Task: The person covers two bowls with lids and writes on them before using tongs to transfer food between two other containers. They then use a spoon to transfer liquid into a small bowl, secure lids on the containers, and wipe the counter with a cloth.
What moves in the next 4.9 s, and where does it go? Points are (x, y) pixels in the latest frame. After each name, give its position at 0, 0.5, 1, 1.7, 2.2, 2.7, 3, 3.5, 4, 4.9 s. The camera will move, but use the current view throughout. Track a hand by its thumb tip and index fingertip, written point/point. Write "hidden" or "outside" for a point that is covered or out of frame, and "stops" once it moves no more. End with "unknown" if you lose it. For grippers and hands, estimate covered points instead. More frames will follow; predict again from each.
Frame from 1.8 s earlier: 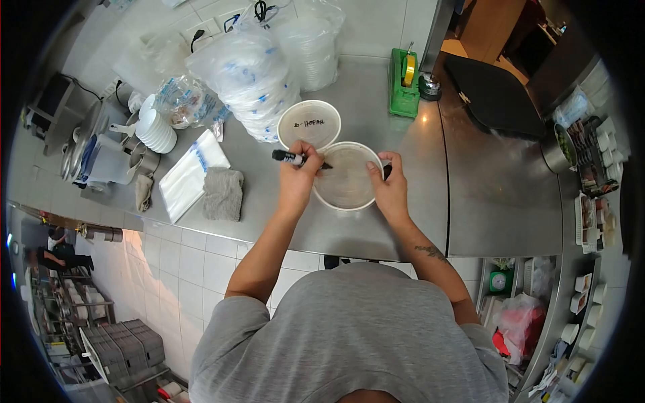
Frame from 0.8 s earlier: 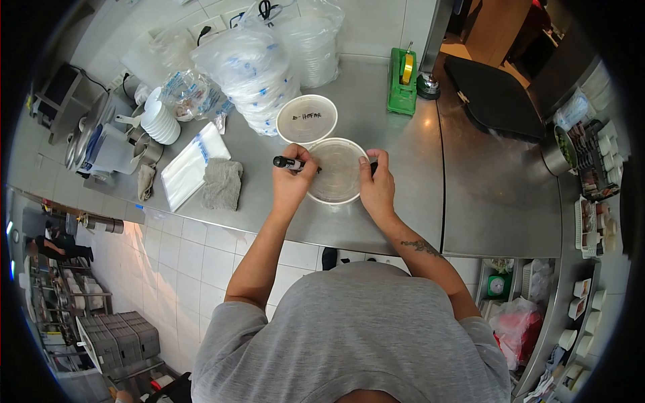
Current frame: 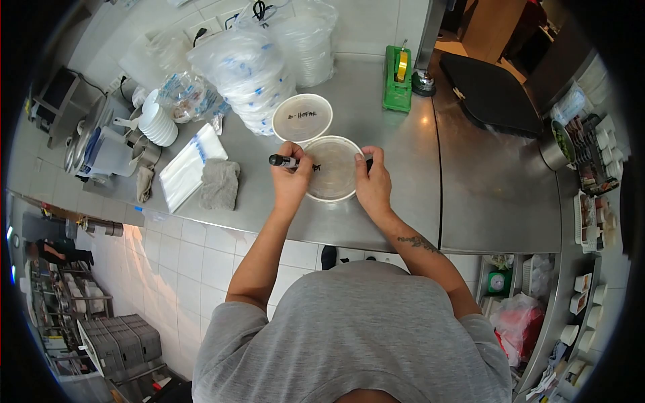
black marker: (289, 162) (303, 160) (302, 160) (307, 160) (311, 159) (311, 158) (314, 160) (298, 162) (292, 146) (265, 108)
black marker cap: (369, 163) (370, 164) (370, 163) (369, 164) (369, 164) (370, 164) (370, 163) (369, 164) (377, 168) (419, 183)
left hand: (311, 157)/(304, 162) (323, 157)/(318, 159) (325, 157)/(318, 161) (332, 157)/(323, 160) (335, 156)/(326, 159) (338, 156)/(329, 160) (341, 158)/(333, 160) (323, 156)/(316, 161) (313, 133)/(309, 140) (282, 103)/(279, 104)
right hand: (359, 156)/(366, 152) (359, 156)/(366, 151) (360, 156)/(366, 152) (360, 156)/(366, 152) (360, 156)/(366, 152) (360, 156)/(366, 151) (360, 157)/(367, 152) (360, 158)/(367, 153) (364, 163)/(377, 151) (417, 182)/(419, 177)

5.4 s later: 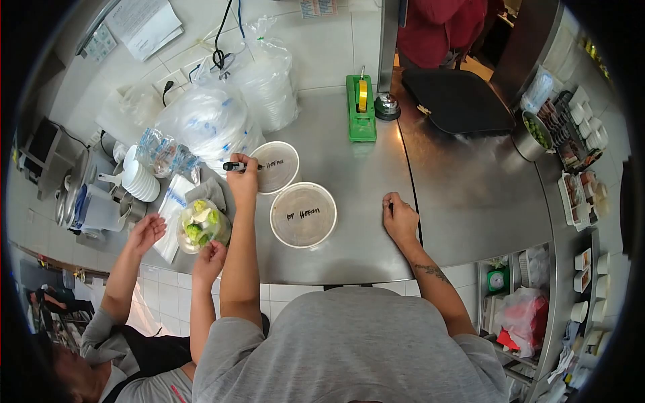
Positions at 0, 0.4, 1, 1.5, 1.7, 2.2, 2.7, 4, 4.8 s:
white paper bowl with labeled lid: (303, 215) (303, 215) (303, 215) (303, 215) (303, 215) (303, 215) (302, 216) (563, 239) (578, 272)
white paper bowl with labeled lid: (273, 166) (273, 166) (273, 166) (273, 166) (273, 166) (273, 166) (272, 167) (535, 199) (570, 230)
black marker: (241, 166) (240, 166) (234, 167) (299, 179) (302, 188) (292, 207) (249, 195) (527, 197) (458, 196)
black marker cap: (390, 207) (391, 207) (392, 207) (345, 194) (333, 199) (314, 220) (255, 217) (520, 212) (416, 197)
left hand: (253, 159)/(250, 163) (253, 159)/(249, 163) (249, 158)/(246, 162) (326, 173)/(321, 179) (325, 181)/(320, 187) (312, 197)/(304, 204) (258, 183)/(261, 190) (534, 198)/(531, 196) (460, 204)/(454, 191)

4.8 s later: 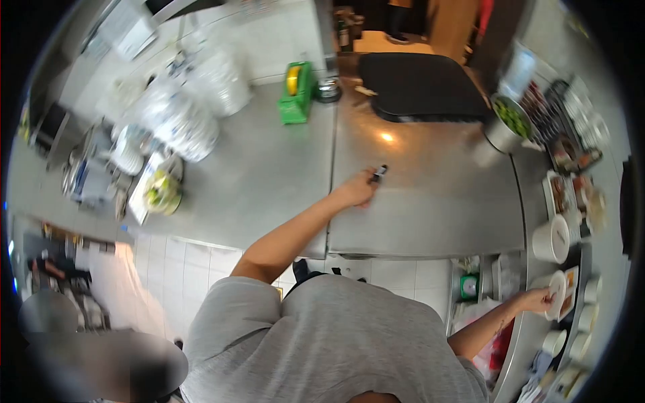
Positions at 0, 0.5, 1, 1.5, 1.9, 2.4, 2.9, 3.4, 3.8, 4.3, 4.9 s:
black marker: (376, 177) (256, 151) (251, 135) (244, 142) (242, 176) (258, 165) (259, 163) (255, 134) (247, 117) stops
black marker cap: (327, 173) (262, 162) (255, 157) (248, 152) (248, 186) (260, 178) (261, 175) (259, 142) (253, 124) stops
stack of lids in blue-printed plastic bag: (179, 121) (179, 121) (183, 119) (195, 113) (214, 105) (245, 88) (251, 75) stops
clear tub of broccoli and vegetables: (162, 191) (162, 191) (162, 191) (162, 191) (162, 191) (162, 191) (162, 191) (162, 191) (162, 191) (162, 191) (169, 175)
flat pack of plastic bags with blue stripe: (143, 191) (143, 191) (143, 191) (143, 191) (143, 191) (143, 191) (143, 191) (143, 191) (143, 191) (143, 191) (159, 190)
left hand: (376, 186)/(376, 173) (245, 161)/(242, 155) (164, 139)/(158, 131) (173, 145)/(173, 132) (208, 145)/(207, 134) (253, 130)/(260, 122) (270, 116)/(275, 108) (224, 177)/(225, 174) (161, 172)/(162, 170) (134, 159)/(136, 161) (144, 182)/(145, 176)
right hand: (549, 284)/(555, 289) (329, 144)/(328, 138) (239, 152)/(238, 144) (235, 153)/(231, 146) (236, 187)/(227, 175) (247, 176)/(243, 163) (248, 174)/(246, 159) (245, 144)/(245, 131) (209, 151)/(208, 148) (179, 154)/(180, 154) (176, 157)/(180, 151)

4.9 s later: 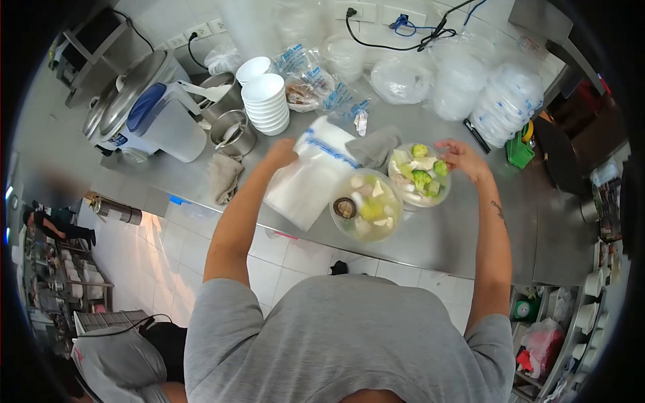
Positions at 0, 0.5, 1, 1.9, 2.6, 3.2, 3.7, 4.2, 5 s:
clear tub of broccoli and vegetables: (420, 174) (422, 176) (437, 184) (446, 188) stops
flat pack of plastic bags with blue stripe: (311, 172) (292, 176) stops
left hand: (295, 155)/(294, 144) (283, 136)/(282, 130) (227, 1)/outside outside (227, 2)/outside (220, 2)/outside outside outside outside
right hand: (441, 156)/(435, 147) (444, 158)/(438, 149) (467, 177)/(464, 168) (461, 129)/(460, 124) outside outside unknown

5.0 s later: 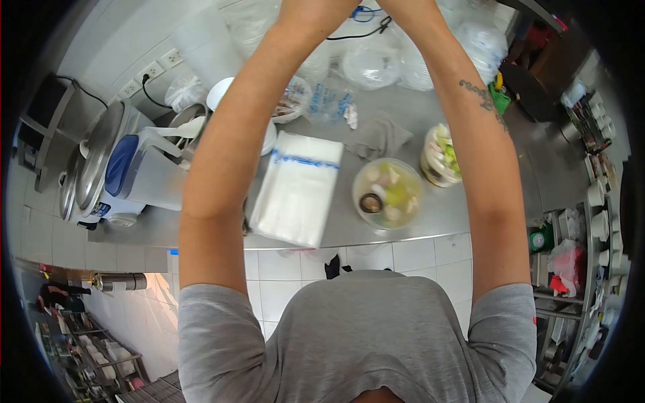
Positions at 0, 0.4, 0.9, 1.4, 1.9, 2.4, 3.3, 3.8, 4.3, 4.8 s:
clear round plastic lid: hidden (554, 95) (508, 167) (503, 165) (498, 161) (490, 166) stops
clear round plastic lid: hidden (335, 68) (358, 138) stops
metal tongs: hidden hidden hidden hidden (209, 168) (406, 151) (437, 154) (388, 201) (390, 196) (396, 186)
broccoli floret: (449, 155) (449, 155) (449, 155) (449, 155) (449, 155) (449, 155) (455, 141) (413, 190) (422, 194) (422, 194)
left hand: outside (334, 61)/(339, 66) (261, 131)/(253, 134) (208, 137)/(206, 133) (197, 175)/(199, 184) (386, 171)/(379, 159) (418, 165)/(414, 169) (369, 212)/(365, 211) (371, 211)/(369, 207) (378, 200)/(375, 196)
right hand: outside (569, 108)/(563, 97) (521, 186)/(521, 184) (515, 181)/(519, 180) (512, 177)/(517, 174) (510, 176)/(511, 170) stops

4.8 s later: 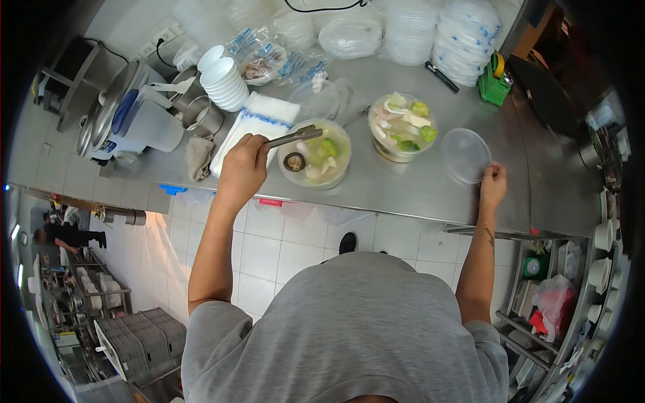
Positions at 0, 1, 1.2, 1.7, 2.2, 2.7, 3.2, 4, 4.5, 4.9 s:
clear tub of soup with mushroom: (314, 153) (314, 153) (314, 153) (317, 154) (330, 155) stops
metal tongs: (292, 138) (373, 120) (356, 119) (287, 151) (304, 145) (344, 112) (394, 120) (390, 99) (368, 74) (298, 122)
pale green cabbage leaf: hidden hidden hidden hidden hidden hidden hidden (404, 119) (399, 99) (337, 138)
left hand: (267, 147)/(268, 144) (355, 114)/(352, 110) (331, 119)/(327, 116) (270, 155)/(271, 150) (285, 142)/(286, 140) (316, 110)/(318, 105) (376, 117)/(382, 111) (367, 89)/(368, 86) (332, 65)/(334, 59) (258, 126)/(260, 119)
right hand: (490, 166)/(493, 165) (488, 165)/(490, 162) (496, 168)/(501, 164) (343, 163)/(347, 169) (358, 160)/(365, 156) (422, 163)/(421, 166) (493, 176)/(492, 176) (505, 187)/(498, 186) stops

